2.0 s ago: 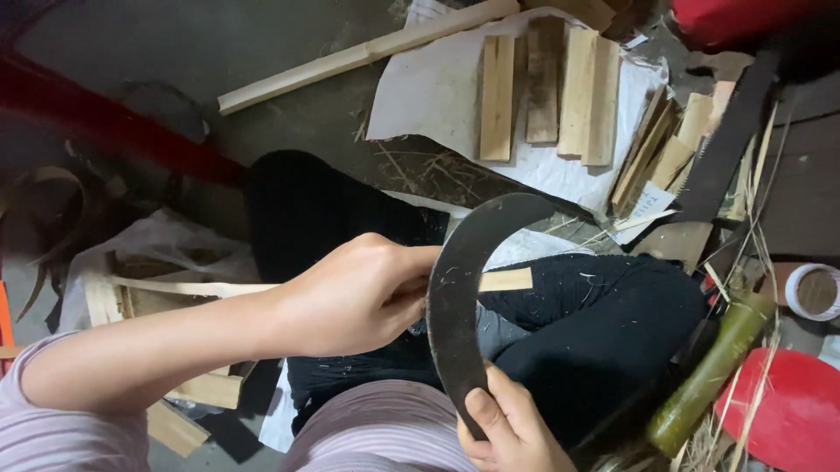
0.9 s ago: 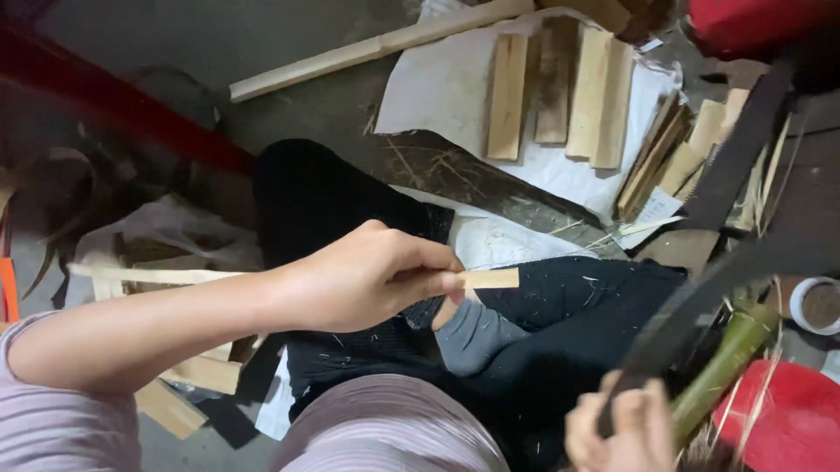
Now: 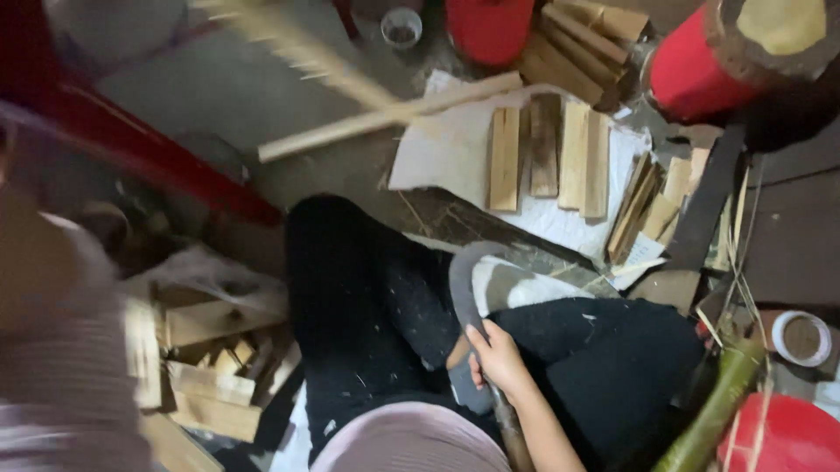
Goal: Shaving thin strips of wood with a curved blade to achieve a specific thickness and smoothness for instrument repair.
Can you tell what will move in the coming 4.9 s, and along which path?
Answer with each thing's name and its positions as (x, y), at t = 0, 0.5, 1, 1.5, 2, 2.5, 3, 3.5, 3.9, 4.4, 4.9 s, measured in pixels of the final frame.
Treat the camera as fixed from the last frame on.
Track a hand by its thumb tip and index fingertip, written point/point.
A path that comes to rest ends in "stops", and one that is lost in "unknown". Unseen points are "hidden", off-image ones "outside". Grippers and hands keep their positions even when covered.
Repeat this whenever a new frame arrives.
curved sickle knife with wooden handle: (480, 344) (469, 321) stops
thin flexible bamboo strip: (308, 55) (478, 173) (507, 194) (499, 208) (513, 238) (539, 235) (531, 195) (528, 192) (515, 205) (515, 209) (519, 213)
left hand: (111, 102)/(96, 84) (315, 64)/(339, 19) (379, 150)/(286, 71) (377, 173)/(383, 154) (392, 204)/(392, 193) (397, 230)/(376, 271) (381, 179)/(366, 231) (377, 170)/(366, 221) (367, 170)/(362, 214) stops
right hand: (471, 331)/(467, 340) (540, 320)/(545, 303) (621, 270)/(613, 244) (591, 295)/(589, 282) (597, 294)/(606, 281) (595, 250)/(623, 262) (575, 226)/(581, 267) (572, 228)/(576, 270) (560, 246)/(569, 270) (554, 249)/(558, 259) (552, 252)/(556, 273)

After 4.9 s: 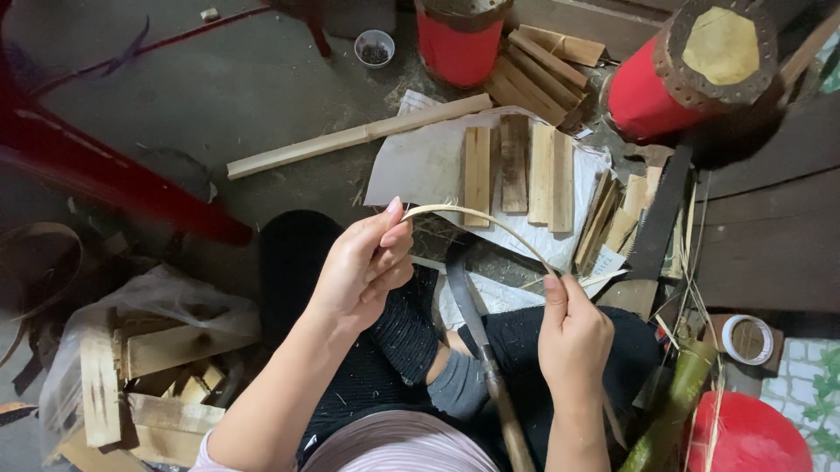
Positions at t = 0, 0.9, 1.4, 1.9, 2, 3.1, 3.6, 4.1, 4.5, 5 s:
thin flexible bamboo strip: (528, 244) (517, 251) (520, 248) (518, 256) (519, 256) (541, 254) (526, 250) (533, 248) (532, 249) (520, 252)
left hand: (389, 201)/(385, 248) (392, 198)/(389, 245) (393, 200)/(388, 246) (395, 200)/(389, 248) (395, 200)/(391, 248) (428, 238)/(413, 286) (408, 211)/(400, 264) (409, 210)/(402, 264) (414, 213)/(413, 262) (410, 211)/(408, 261)
right hand: (551, 278)/(552, 297) (540, 294)/(532, 314) (547, 294)/(539, 310) (537, 302)/(529, 312) (537, 302)/(529, 313) (575, 274)/(580, 289) (549, 271)/(540, 302) (551, 271)/(540, 294) (551, 280)/(546, 293) (537, 286)/(528, 297)

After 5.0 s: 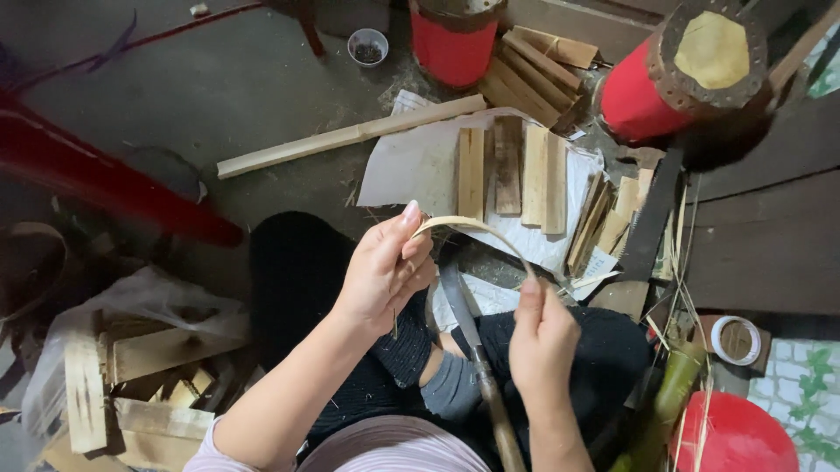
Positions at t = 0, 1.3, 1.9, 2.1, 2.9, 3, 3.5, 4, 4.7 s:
thin flexible bamboo strip: (514, 249) (526, 275) (510, 268) (512, 272) (525, 258) (546, 265) (553, 235) (511, 210) (458, 162)
left hand: (408, 208)/(405, 257) (435, 252)/(412, 294) (435, 221)/(421, 271) (434, 221)/(423, 267) (436, 220)/(415, 266) (440, 237)/(412, 280) (400, 265)/(404, 309) (429, 232)/(410, 272) (414, 164)/(409, 208)
right hand: (531, 283)/(521, 294) (521, 278)/(552, 288) (521, 276)/(532, 297) (525, 285)/(531, 293) (526, 267)/(544, 283) (531, 266)/(558, 254) (691, 198)/(693, 190) (667, 168)/(711, 149) (641, 178)/(669, 199)

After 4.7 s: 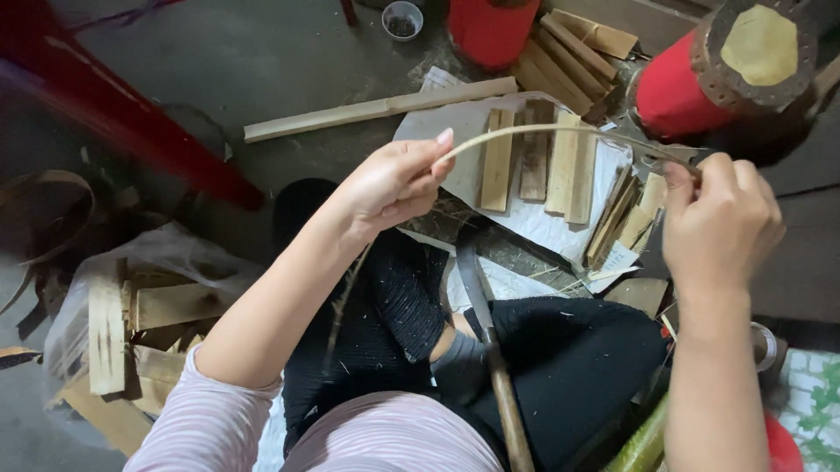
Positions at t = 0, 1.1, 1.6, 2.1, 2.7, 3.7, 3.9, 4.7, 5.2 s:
curved sickle knife with wooden handle: (488, 328) (488, 328) (488, 328) (488, 328) (488, 328) (488, 328) (476, 319) (473, 307) (540, 293)
thin flexible bamboo strip: (486, 136) (507, 202) (476, 142) (494, 80) (453, 178) (424, 226) (413, 225) (406, 204) (424, 208)
left hand: (443, 132)/(435, 175) (447, 206)/(449, 144) (356, 152)/(345, 190) (385, 131)/(395, 180) (330, 164)/(341, 196) (404, 254)/(421, 255) (397, 251)/(413, 242) (391, 237)/(395, 232) (397, 247)/(408, 251)
right hand: (672, 164)/(699, 187) (594, 223)/(584, 205) (598, 246)/(586, 244) (590, 206)/(567, 251) (589, 237)/(589, 234) (472, 279)/(499, 261) (454, 290)/(488, 263) (471, 278)/(457, 269) (587, 306)/(507, 262)

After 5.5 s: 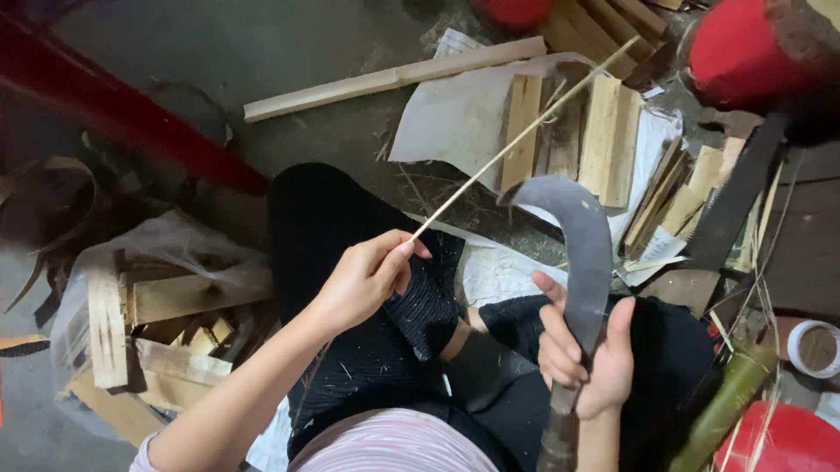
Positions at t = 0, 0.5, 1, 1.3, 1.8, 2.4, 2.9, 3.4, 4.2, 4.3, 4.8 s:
curved sickle knife with wooden handle: (584, 321) (473, 357) (462, 384) (451, 394) (419, 415) (437, 400) (420, 416) (636, 451) (505, 340) (514, 346) (477, 374)
thin flexible bamboo strip: (444, 207) (494, 281) (508, 343) (498, 351) (480, 369) (485, 335) (494, 374) (358, 343) (385, 149) (401, 152) (462, 267)
left hand: (409, 244)/(428, 258) (449, 300)/(446, 333) (442, 357)/(446, 368) (429, 371)/(432, 370) (392, 397)/(393, 399) (414, 361)/(433, 354) (402, 393)/(410, 391) (334, 358)/(346, 365) (379, 140)/(407, 137) (389, 158)/(409, 153) (442, 277)/(449, 295)
right hand: (630, 301)/(535, 277) (468, 385)/(475, 318) (443, 402)/(489, 317) (431, 419)/(479, 331) (407, 447)/(451, 347) (431, 421)/(425, 424) (422, 437)/(411, 427) (662, 394)/(664, 401) (507, 333)/(494, 345) (515, 339)/(502, 350) (475, 394)/(449, 364)

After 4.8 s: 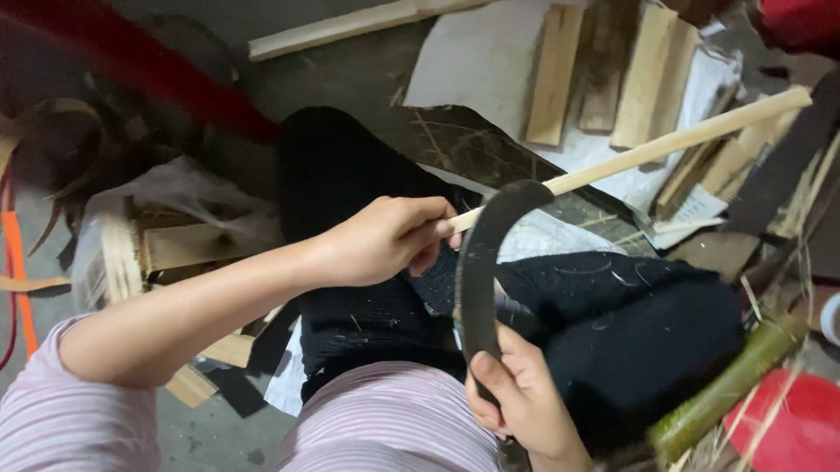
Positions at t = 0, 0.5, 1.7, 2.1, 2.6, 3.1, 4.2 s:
curved sickle knife with wooden handle: (479, 334) (465, 335) (659, 370) (446, 349) (440, 358) (415, 382) (533, 368)
thin flexible bamboo strip: (466, 220) (538, 280) (420, 250) (520, 282) (524, 315) (515, 354) (502, 272)
left hand: (443, 231)/(450, 251) (444, 291)/(457, 298) (366, 271)/(376, 276) (415, 299)/(431, 295) (408, 318)/(408, 317) (387, 352)/(382, 350) (411, 296)/(418, 302)
right hand: (475, 354)/(452, 323) (465, 353)/(443, 350) (652, 395)/(641, 383) (446, 372)/(433, 376) (442, 382)/(425, 376) (421, 412)/(412, 393) (535, 413)/(519, 396)

